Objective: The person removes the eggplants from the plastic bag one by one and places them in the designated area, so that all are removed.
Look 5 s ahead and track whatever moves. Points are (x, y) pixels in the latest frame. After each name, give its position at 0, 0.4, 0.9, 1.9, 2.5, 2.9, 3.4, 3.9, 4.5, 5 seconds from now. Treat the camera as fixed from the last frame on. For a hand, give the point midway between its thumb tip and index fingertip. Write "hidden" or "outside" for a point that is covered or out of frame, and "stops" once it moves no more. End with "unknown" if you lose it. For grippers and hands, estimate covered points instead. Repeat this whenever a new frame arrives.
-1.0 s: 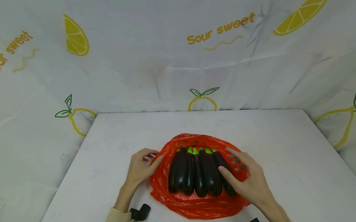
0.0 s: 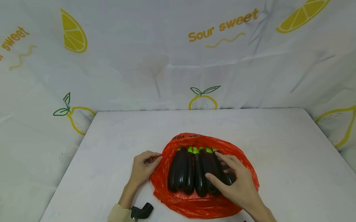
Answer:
dark purple eggplant: (207, 170) (207, 170) (207, 170) (212, 168) (217, 168) (222, 162) (239, 148) (250, 141) (255, 143) (254, 146)
right hand: (215, 165) (210, 169) (209, 172) (215, 172) (222, 172) (228, 167) (246, 155) (258, 147) (263, 148) (263, 151)

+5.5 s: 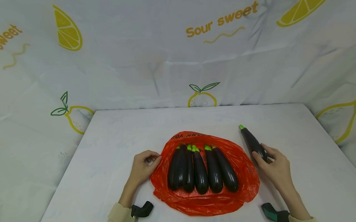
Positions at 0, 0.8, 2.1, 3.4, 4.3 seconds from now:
right hand: (263, 150) (263, 151) (265, 147) (230, 155) (199, 158)

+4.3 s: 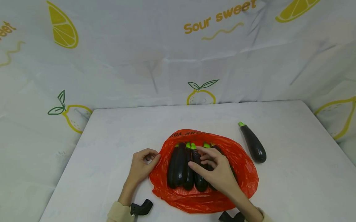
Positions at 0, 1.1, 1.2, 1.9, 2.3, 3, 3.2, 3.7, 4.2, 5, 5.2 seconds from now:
dark purple eggplant: (179, 165) (179, 165) (180, 165) (183, 165) (188, 163) (195, 163) (195, 163) (195, 164) (197, 163) (203, 165) (207, 161)
right hand: (198, 156) (181, 162) (181, 163) (185, 164) (191, 164) (200, 167) (200, 166) (199, 167) (201, 165) (207, 167) (211, 164)

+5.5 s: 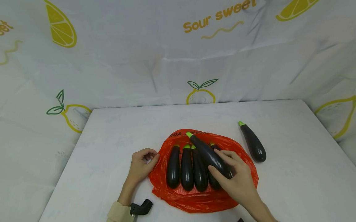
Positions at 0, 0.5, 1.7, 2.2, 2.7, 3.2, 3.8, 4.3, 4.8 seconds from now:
dark purple eggplant: (211, 157) (219, 147) (259, 130) (267, 132) (268, 135) (267, 137) (264, 138) stops
right hand: (215, 159) (226, 152) (268, 137) (276, 136) (278, 138) (277, 141) (275, 142) stops

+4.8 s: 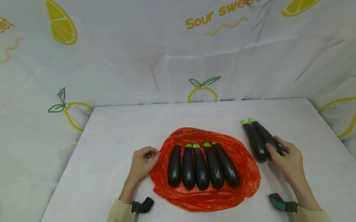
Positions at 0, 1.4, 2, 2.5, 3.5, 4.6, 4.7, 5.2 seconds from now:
right hand: (277, 142) (276, 141) (258, 149) (246, 155) (230, 163) stops

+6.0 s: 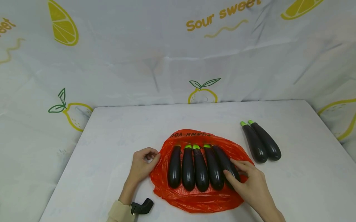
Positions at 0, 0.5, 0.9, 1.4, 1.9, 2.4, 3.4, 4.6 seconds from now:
dark purple eggplant: (227, 166) (226, 166) (224, 167) (223, 168) (225, 166) (228, 165) (245, 158) (266, 143)
right hand: (231, 167) (230, 169) (229, 171) (228, 172) (231, 170) (234, 169) (252, 161) (276, 146)

